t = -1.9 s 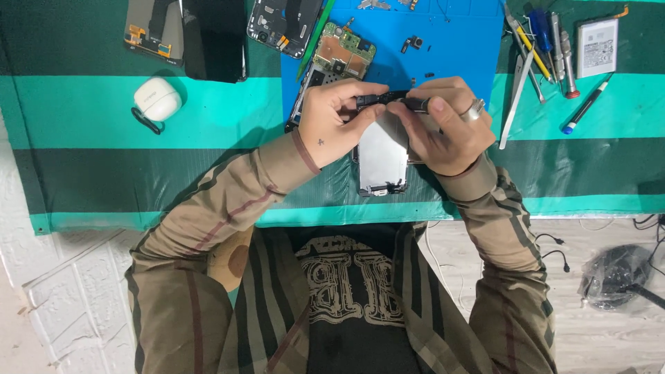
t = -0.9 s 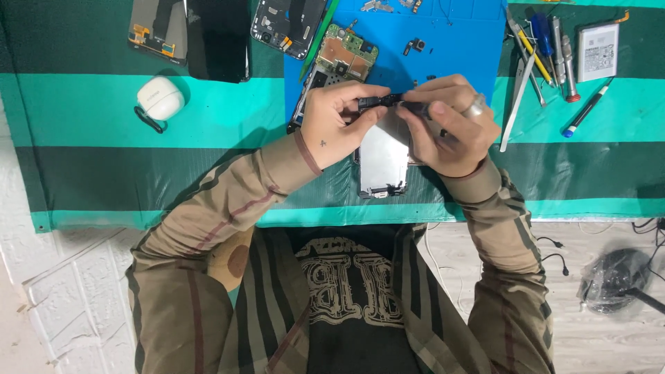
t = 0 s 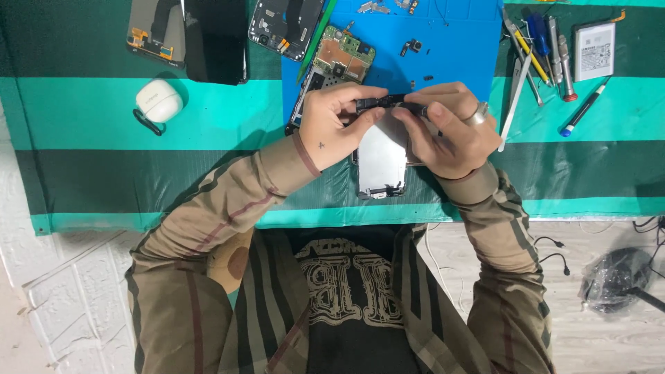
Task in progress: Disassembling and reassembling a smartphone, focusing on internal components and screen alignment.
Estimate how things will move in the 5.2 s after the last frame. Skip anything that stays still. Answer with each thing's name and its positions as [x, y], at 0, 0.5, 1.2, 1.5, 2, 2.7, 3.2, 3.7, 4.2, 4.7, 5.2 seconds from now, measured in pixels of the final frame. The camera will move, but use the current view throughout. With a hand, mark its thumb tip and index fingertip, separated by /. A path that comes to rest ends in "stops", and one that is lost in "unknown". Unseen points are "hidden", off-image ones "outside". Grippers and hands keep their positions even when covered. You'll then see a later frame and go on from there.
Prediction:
phone screen assembly with metal back plate: [382, 148] [384, 147] [383, 146] [381, 147] [381, 146] [382, 148] [381, 147] [376, 145] [381, 132] [380, 134] [382, 141]
black precision screwdriver: [416, 108] [414, 108] [419, 107] [414, 107] [408, 105] [408, 110] [408, 110] [417, 122] [462, 80] [447, 101] [451, 106]
left hand: [380, 106]/[386, 93] [378, 107]/[384, 92] [378, 107]/[384, 93] [378, 107]/[383, 94] [379, 107]/[384, 92] [381, 107]/[385, 92] [378, 102]/[382, 93] [376, 98]/[385, 88] [376, 109]/[374, 82] [375, 107]/[374, 84] [372, 104]/[382, 96]
right hand: [403, 115]/[426, 105] [402, 112]/[423, 104] [399, 106]/[429, 94] [397, 108]/[423, 97] [405, 103]/[419, 90] [405, 112]/[409, 102] [398, 109]/[411, 101] [407, 122]/[426, 122] [451, 91]/[459, 63] [403, 110]/[409, 99] [401, 116]/[409, 105]

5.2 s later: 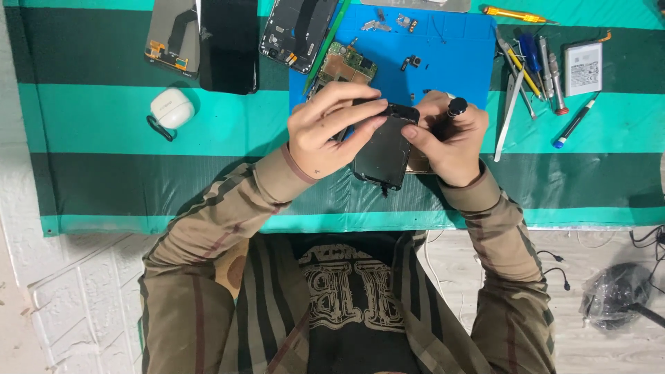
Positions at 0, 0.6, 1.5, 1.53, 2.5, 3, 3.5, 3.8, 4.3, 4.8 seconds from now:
phone screen assembly with metal back plate: [384, 146] [387, 143] [450, 87] [450, 90] [460, 123] stops
black precision screwdriver: [450, 115] [443, 99] [453, 151] [452, 154] [510, 86] [482, 94] [461, 105] [458, 106] [456, 108] [447, 110]
open gold phone housing: [407, 154] [407, 154] [435, 136] [431, 137] [401, 180] stops
left hand: [376, 111]/[385, 103] [377, 105]/[387, 98] [409, 103]/[412, 59] [409, 107]/[413, 63] [416, 164]/[435, 95] [422, 160]/[430, 87] [420, 150]/[417, 97] stops
right hand: [403, 124]/[410, 114] [409, 106]/[412, 104] [433, 168]/[452, 125] [432, 171]/[448, 128] [510, 92]/[532, 76] [479, 104]/[511, 82] [441, 116]/[474, 99] [438, 117]/[470, 101] [437, 117]/[467, 101] [439, 120]/[458, 105]

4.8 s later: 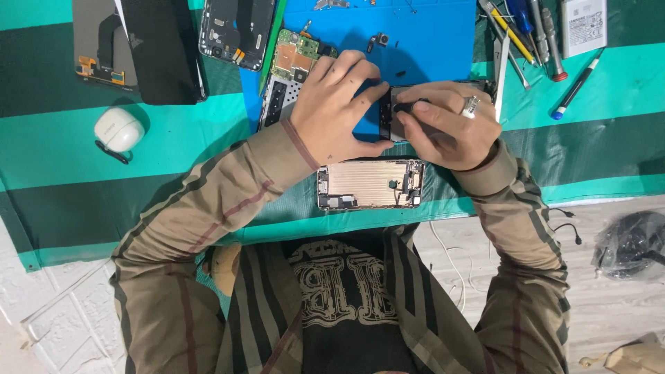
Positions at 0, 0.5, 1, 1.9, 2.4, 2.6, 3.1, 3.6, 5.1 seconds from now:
left hand: [393, 143]/[382, 85] [392, 140]/[382, 85] [391, 124]/[400, 92] [412, 119]/[399, 104] [417, 127]/[421, 95] [410, 111]/[421, 106] [418, 136]/[407, 109] [417, 125]/[434, 109] [409, 121]/[416, 119]
right hand: [402, 116]/[415, 104] [396, 113]/[410, 109] [413, 119]/[418, 95] [424, 138]/[412, 115] [425, 134]/[415, 114] [430, 133]/[420, 107] [424, 134]/[413, 118] [428, 136]/[417, 116] [429, 131]/[422, 108]

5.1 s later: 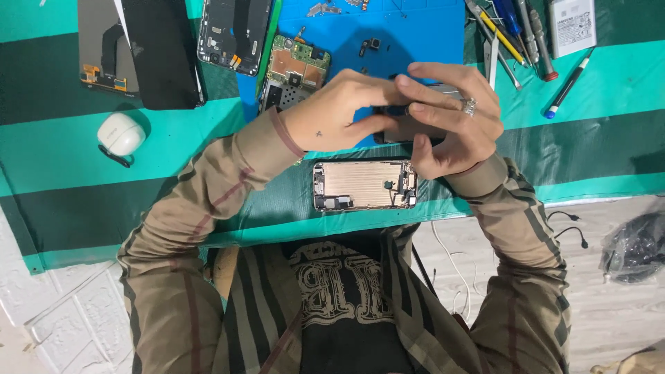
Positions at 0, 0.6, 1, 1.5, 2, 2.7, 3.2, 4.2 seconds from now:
left hand: [402, 122]/[409, 119] [412, 123]/[409, 95] [389, 129]/[385, 99] [385, 115]/[378, 107] [399, 117]/[379, 109] [385, 114]/[386, 111] [385, 114]/[386, 110] [383, 114]/[388, 104]
right hand: [420, 129]/[412, 107] [411, 128]/[406, 108] [398, 109]/[419, 103] [413, 105]/[409, 101] [397, 113]/[407, 108] [398, 111]/[397, 111] [385, 112]/[395, 104] [382, 116]/[391, 102]

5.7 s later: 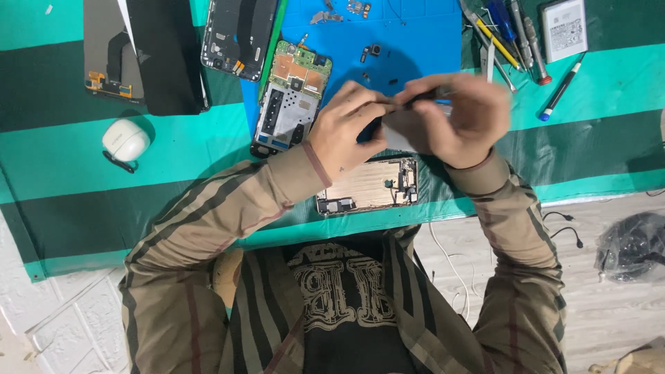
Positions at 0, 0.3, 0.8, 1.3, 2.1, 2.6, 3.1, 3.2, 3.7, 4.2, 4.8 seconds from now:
phone screen assembly with metal back plate: [419, 128] [417, 127] [411, 129] [408, 102] [382, 104] [371, 118] [369, 123] [369, 122] [367, 121] [370, 122] [377, 120]
black precision screwdriver: [422, 99] [461, 62] [467, 68] [541, 60] [448, 120] [451, 122] [444, 128] [444, 125] [438, 119] [447, 123] [462, 129]
left hand: [380, 121]/[394, 111] [369, 125]/[391, 99] [376, 153]/[395, 101] [382, 137]/[373, 102] [369, 89]/[362, 49] [372, 109]/[369, 60] [370, 112]/[367, 70] [368, 111]/[367, 72] [360, 102]/[369, 83] [370, 109]/[369, 88] [366, 98]/[389, 91]
right hand: [418, 101]/[455, 75] [453, 66]/[453, 35] [438, 68]/[442, 49] [525, 48]/[510, 35] [410, 128]/[401, 111] [398, 107]/[397, 81] [394, 108]/[395, 88] [390, 106]/[393, 89] [384, 98]/[388, 82] [393, 99]/[402, 79] [401, 103]/[430, 85]

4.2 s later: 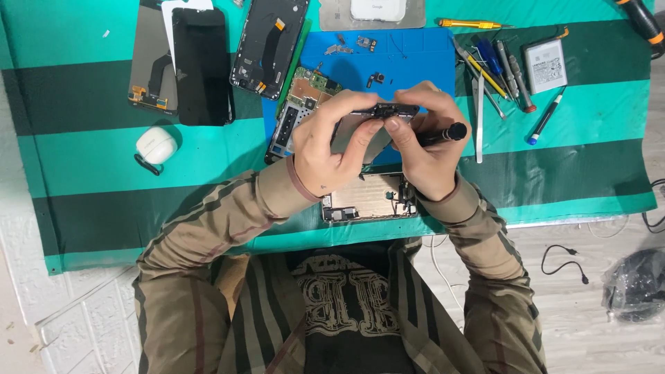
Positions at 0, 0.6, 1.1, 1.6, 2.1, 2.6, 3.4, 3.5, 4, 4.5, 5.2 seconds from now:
phone screen assembly with metal back plate: [374, 131] [381, 128] [376, 131] [373, 132] [372, 135] [369, 142] stops
black precision screwdriver: [441, 135] [453, 138] [447, 137] [448, 133] [452, 124] [450, 122] [450, 123] stops
left hand: [374, 118]/[374, 99] [371, 108]/[391, 102] [382, 103]/[378, 104] [383, 116]/[384, 106] [380, 110]/[386, 101] [376, 109]/[382, 104] [374, 116]/[379, 111] [377, 118]/[379, 111] [378, 125]/[381, 94] [374, 118]/[384, 86] [380, 109]/[386, 102]
right hand: [395, 114]/[402, 97] [401, 115]/[425, 101] [393, 118]/[415, 103] [396, 118]/[405, 103] [397, 113]/[406, 98] [398, 115]/[393, 100] [397, 117]/[392, 105] [398, 117]/[394, 106] [400, 115]/[400, 109] [404, 113]/[404, 106] [398, 115]/[397, 106]

